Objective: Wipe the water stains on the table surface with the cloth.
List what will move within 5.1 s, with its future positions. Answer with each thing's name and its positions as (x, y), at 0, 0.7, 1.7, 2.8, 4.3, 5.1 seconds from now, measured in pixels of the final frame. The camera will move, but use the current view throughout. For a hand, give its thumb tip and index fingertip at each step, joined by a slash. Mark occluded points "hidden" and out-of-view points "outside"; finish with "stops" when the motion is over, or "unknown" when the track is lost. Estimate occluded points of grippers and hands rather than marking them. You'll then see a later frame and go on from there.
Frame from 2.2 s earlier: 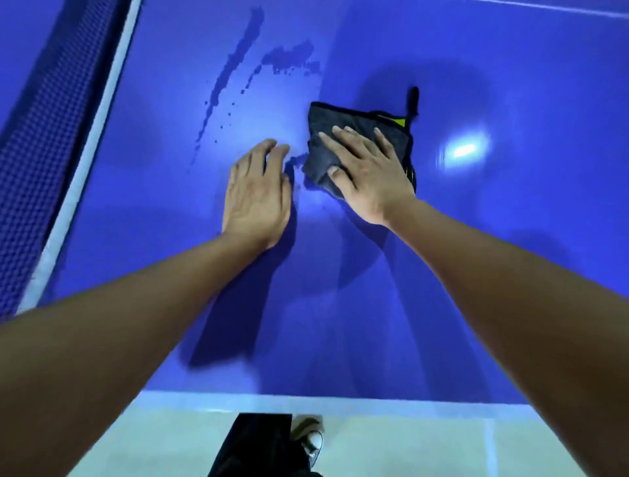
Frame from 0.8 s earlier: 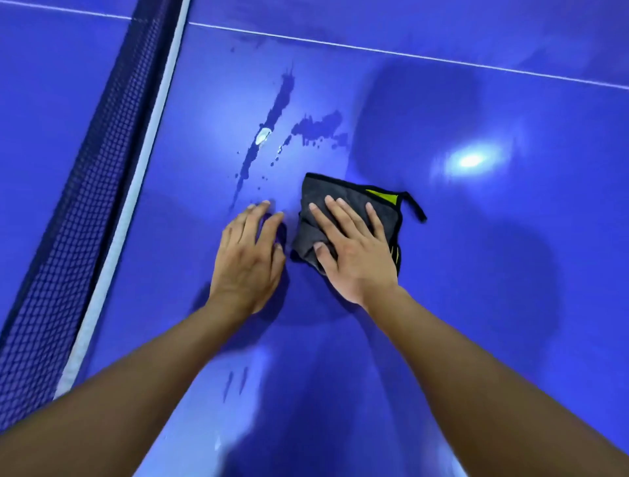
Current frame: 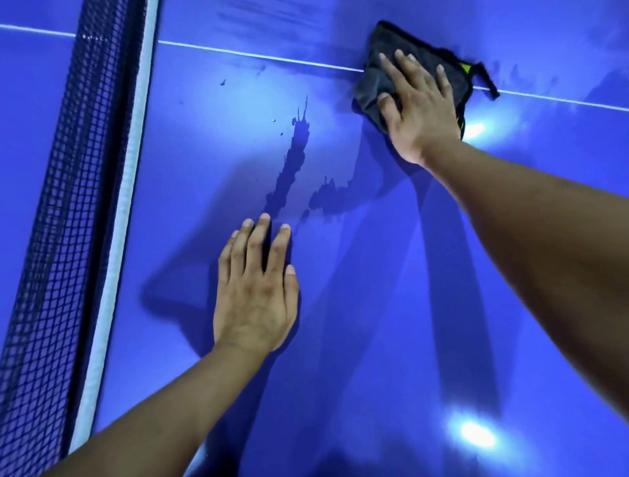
dark gray cleaning cloth with yellow underside: (415, 84) (338, 302) outside (309, 65) outside (183, 153)
left hand: (284, 267)/(276, 229) (229, 377)/(228, 331) outside (182, 284)/(171, 246) outside (168, 351)/(159, 310)
right hand: (387, 94)/(387, 57) (305, 322)/(298, 276) outside/(228, 474) (282, 72)/(283, 33) outside (145, 168)/(144, 126)

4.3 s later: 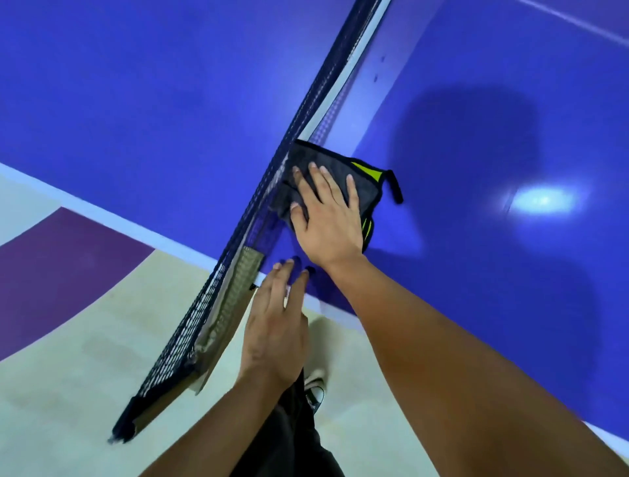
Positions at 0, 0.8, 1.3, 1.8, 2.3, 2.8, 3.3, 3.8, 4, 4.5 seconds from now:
dark gray cleaning cloth with yellow underside: (328, 192) (416, 18) (464, 2) outside outside (546, 43) outside (448, 49) (391, 51) (619, 154)
left hand: (294, 315)/(298, 275) (373, 126)/(378, 97) (405, 89)/(403, 67) (412, 87)/(404, 71) (404, 92)/(401, 72) (403, 91)/(401, 69) (405, 87)/(407, 64) (380, 200)/(377, 171) (381, 196)/(380, 167) (381, 194)/(379, 165)
right hand: (300, 202)/(302, 171) (395, 17)/outside outside outside outside (524, 34)/(544, 16) outside (422, 52)/(433, 23) (366, 55)/(370, 29) (596, 143)/(620, 127)

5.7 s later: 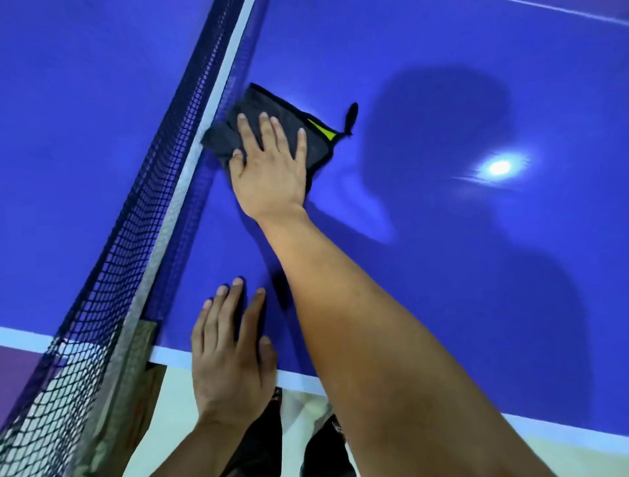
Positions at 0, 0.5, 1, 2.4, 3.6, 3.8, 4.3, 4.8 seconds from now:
dark gray cleaning cloth with yellow underside: (269, 138) (595, 220) (566, 242) outside (386, 334) (529, 386) (612, 271) (609, 83)
left hand: (260, 332)/(253, 290) (257, 333)/(251, 291) (272, 336)/(260, 293) (382, 451)/(383, 392) (275, 431)/(274, 376) (379, 430)/(380, 376) (494, 324)/(481, 282) (464, 154)/(456, 125)
right hand: (242, 153)/(248, 117) (571, 210)/(595, 187) (533, 233)/(560, 207) outside (355, 347)/(368, 306) (495, 389)/(514, 350) (577, 266)/(603, 236) (585, 73)/(606, 55)

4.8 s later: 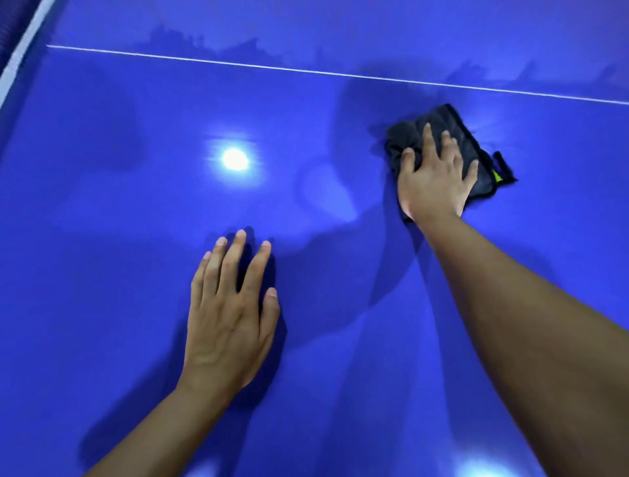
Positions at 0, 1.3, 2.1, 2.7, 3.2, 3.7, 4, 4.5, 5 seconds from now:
dark gray cleaning cloth with yellow underside: (439, 160) (292, 430) hidden hidden outside outside outside outside outside
left hand: (265, 290)/(258, 248) outside unknown
right hand: (411, 153)/(432, 129) outside/(263, 425) unknown

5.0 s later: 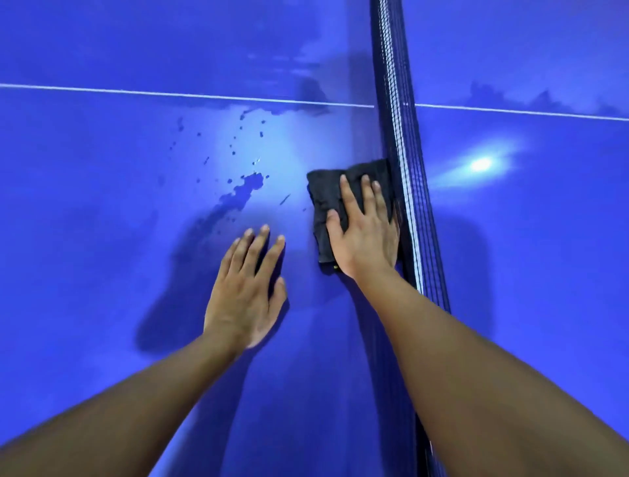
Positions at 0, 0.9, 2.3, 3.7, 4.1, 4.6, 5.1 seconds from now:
dark gray cleaning cloth with yellow underside: (354, 214) (350, 217) (274, 476) (302, 119) (252, 206) (189, 427) outside
left hand: (276, 277)/(275, 239) (275, 273)/(274, 240) outside/(170, 476) (181, 186)/(188, 161) (173, 225)/(179, 197) outside/(83, 468) outside
right hand: (335, 212)/(350, 178) (331, 215)/(344, 183) (240, 476)/(266, 421) (283, 117)/(295, 91) (231, 207)/(243, 173) (156, 437)/(182, 380) outside

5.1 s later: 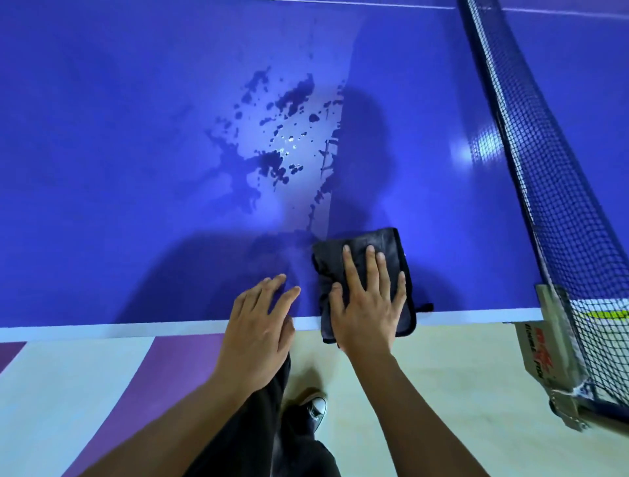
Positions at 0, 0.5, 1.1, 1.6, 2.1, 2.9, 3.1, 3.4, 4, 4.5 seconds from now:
dark gray cleaning cloth with yellow underside: (364, 284) (332, 163) (348, 33) outside (299, 76) (285, 300) (265, 283) (248, 212) (264, 56) (254, 9)
left hand: (286, 319)/(292, 294) (263, 161)/(267, 148) (234, 61)/(232, 48) (234, 61)/(233, 46) (231, 75)/(228, 62) (195, 328)/(196, 294) (188, 313)/(191, 289) (177, 232)/(178, 212) (188, 67)/(183, 49) (191, 65)/(185, 46)
right hand: (340, 285)/(352, 251) (310, 162)/(323, 134) (329, 27)/(342, 9) outside (280, 73)/(289, 51) (260, 301)/(273, 265) (239, 285)/(249, 249) (222, 211)/(234, 178) (242, 49)/(253, 28) (233, 2)/outside

